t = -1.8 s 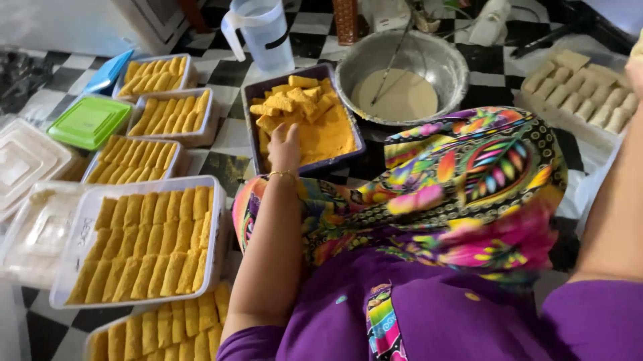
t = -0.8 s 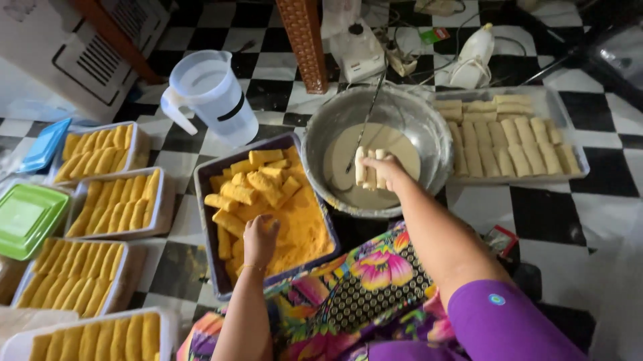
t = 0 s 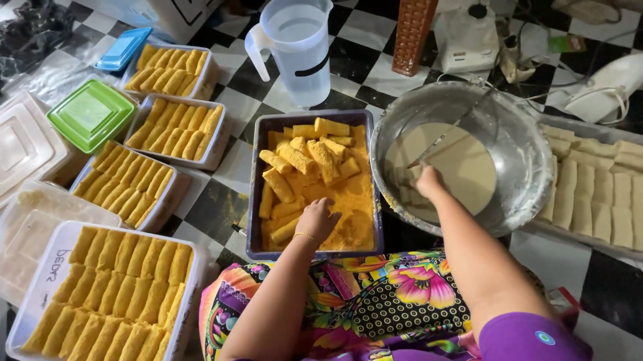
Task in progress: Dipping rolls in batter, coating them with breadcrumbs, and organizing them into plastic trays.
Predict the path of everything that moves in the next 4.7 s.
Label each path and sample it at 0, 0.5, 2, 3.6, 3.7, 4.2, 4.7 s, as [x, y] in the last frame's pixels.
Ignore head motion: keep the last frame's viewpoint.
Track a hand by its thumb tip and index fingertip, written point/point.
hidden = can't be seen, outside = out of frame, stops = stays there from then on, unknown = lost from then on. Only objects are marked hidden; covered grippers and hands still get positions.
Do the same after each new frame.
spring roll: hidden hidden [379, 185] [295, 192] [288, 194] hidden hidden
spring roll: hidden hidden hidden [421, 162] [419, 164] [422, 153] [439, 147]
left hand: [338, 216]/[331, 205] [339, 218]/[333, 210] [345, 218]/[337, 214] [301, 193]/[292, 195] [286, 199]/[275, 193] [318, 197]/[304, 185] [348, 211]/[346, 200]
right hand: [409, 183]/[418, 162] [413, 177]/[422, 163] [392, 190]/[386, 173] [415, 153]/[412, 157] [418, 153]/[410, 157] [406, 158]/[412, 153] [419, 147]/[430, 147]

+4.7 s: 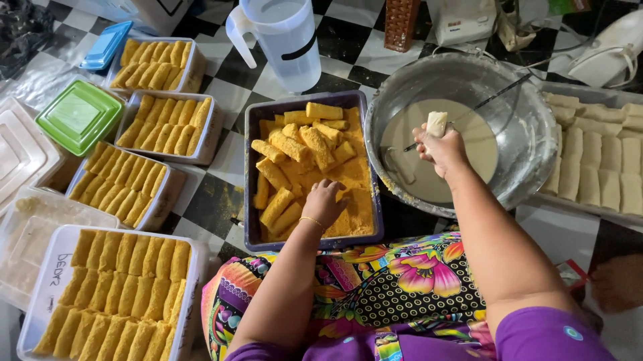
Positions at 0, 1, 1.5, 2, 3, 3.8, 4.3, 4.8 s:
spring roll: [435, 127] [431, 130] [353, 201] [352, 198] [348, 198] [270, 171] stops
spring roll: hidden hidden hidden hidden hidden [411, 153] [423, 156] [360, 201]
left hand: [345, 201]/[342, 190] [359, 218]/[345, 186] [344, 185]/[339, 198] [354, 199]/[334, 190] [358, 211]/[351, 202] [301, 175]/[279, 159] [365, 223]/[353, 199] [347, 178]/[353, 194]
right hand: [414, 129]/[426, 128] [430, 118]/[428, 123] [361, 196]/[356, 186] [415, 164]/[414, 160] [393, 164]/[398, 159] [401, 144]/[403, 144] [440, 116]/[421, 135] [365, 187]/[364, 182]

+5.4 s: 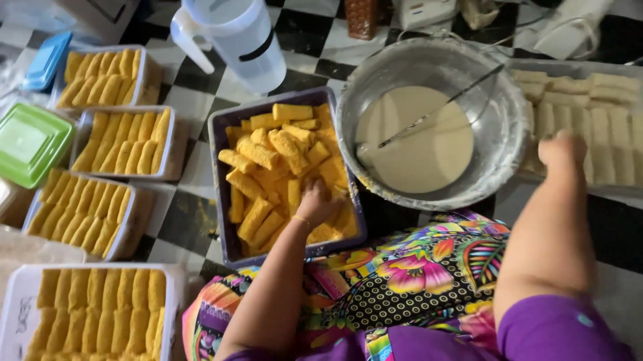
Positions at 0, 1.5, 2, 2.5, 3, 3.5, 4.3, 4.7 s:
spring roll: [327, 193] [272, 176] [280, 189] stops
spring roll: hidden [439, 142] [435, 135] [348, 196] [329, 191] [340, 198] [339, 138] [339, 138]
spring roll: hidden hidden hidden hidden hidden [573, 123] [449, 131] [451, 123]
left hand: [339, 203]/[326, 192] [291, 180]/[264, 174] [356, 214]/[346, 192] [331, 175]/[331, 194] [338, 191]/[328, 183] [349, 209]/[337, 205] [305, 153]/[300, 144] [356, 217]/[346, 196]
right hand: [554, 140]/[557, 140] [443, 137]/[441, 133] [423, 108]/[423, 120] [356, 180]/[350, 175] [557, 153]/[564, 156] [581, 119]/[587, 116] [438, 124]/[438, 126] [440, 101]/[437, 110]

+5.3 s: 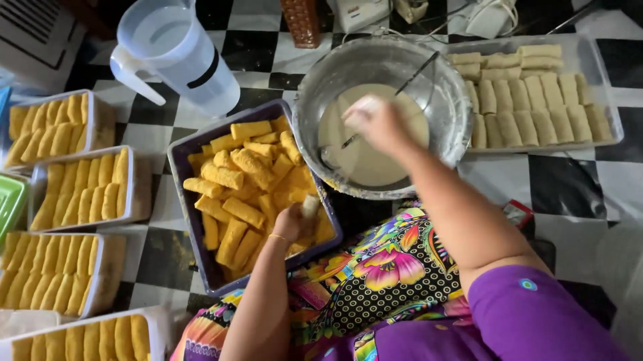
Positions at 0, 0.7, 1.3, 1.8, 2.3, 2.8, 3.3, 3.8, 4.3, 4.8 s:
spring roll: [309, 208] [304, 193] [314, 212] [273, 132] stops
spring roll: hidden hidden [392, 130] [393, 120] [302, 215] [294, 197] [298, 199] [274, 154] stops
spring roll: hidden hidden hidden hidden hidden hidden [514, 98] [394, 134] [395, 126] [306, 214]
left hand: [316, 219]/[302, 217] [287, 188]/[294, 184] [316, 201]/[314, 204] [306, 199]/[298, 186] [299, 199]/[304, 216] [304, 191]/[296, 191] [315, 203]/[302, 203] [253, 180]/[255, 172] [320, 224]/[309, 205] [284, 203]/[301, 215]
right hand: [357, 122]/[354, 120] [521, 118]/[527, 120] [402, 132]/[401, 127] [384, 118]/[388, 115] [322, 170]/[318, 169] [494, 130]/[496, 129] [508, 97]/[511, 103] [396, 138]/[394, 132] [378, 111]/[376, 117] [308, 184]/[303, 183]

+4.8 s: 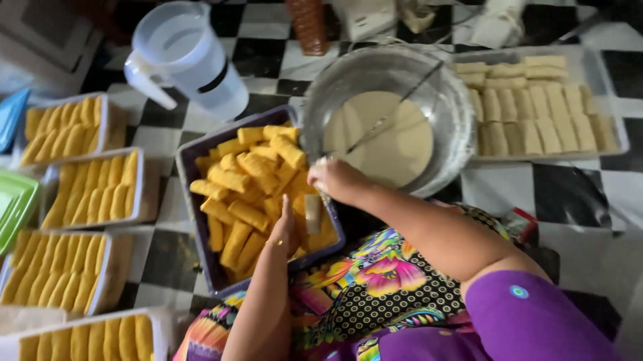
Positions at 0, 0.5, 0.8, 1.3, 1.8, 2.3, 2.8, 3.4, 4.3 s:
spring roll: [312, 214] [314, 204] [317, 197] [323, 194] [272, 160] [273, 142] stops
spring roll: hidden hidden hidden [445, 99] [393, 141] [364, 137] [310, 203] [309, 201] [303, 200]
left hand: [291, 201]/[307, 214] [303, 193]/[297, 189] [292, 186]/[304, 183] [320, 208]/[312, 186] [269, 168]/[250, 160] [331, 220]/[318, 214] [310, 211]/[312, 201] [321, 208]/[319, 201] [282, 202]/[264, 196]
right hand: [317, 183]/[312, 182] [503, 133]/[513, 138] [496, 144]/[516, 134] [454, 102]/[460, 99] [390, 137]/[393, 136] [370, 154]/[363, 125] [355, 147]/[353, 145] [384, 140]/[382, 132] [389, 145]/[390, 136]

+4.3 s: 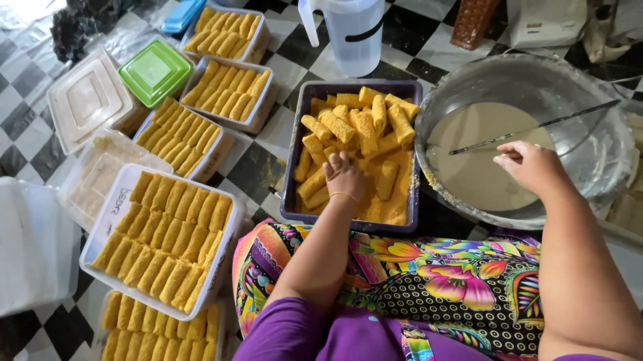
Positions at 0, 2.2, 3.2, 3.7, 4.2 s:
breaded yellow roll: [302, 165] [302, 165] [308, 165] [217, 223] [195, 245]
left hand: [365, 173]/[350, 162] [224, 196]/[216, 182] [314, 180]/[307, 157] [228, 226]/[215, 211] [270, 179]/[273, 176]
right hand: [500, 162]/[504, 152] [517, 169]/[519, 161] [509, 173]/[509, 165] unknown

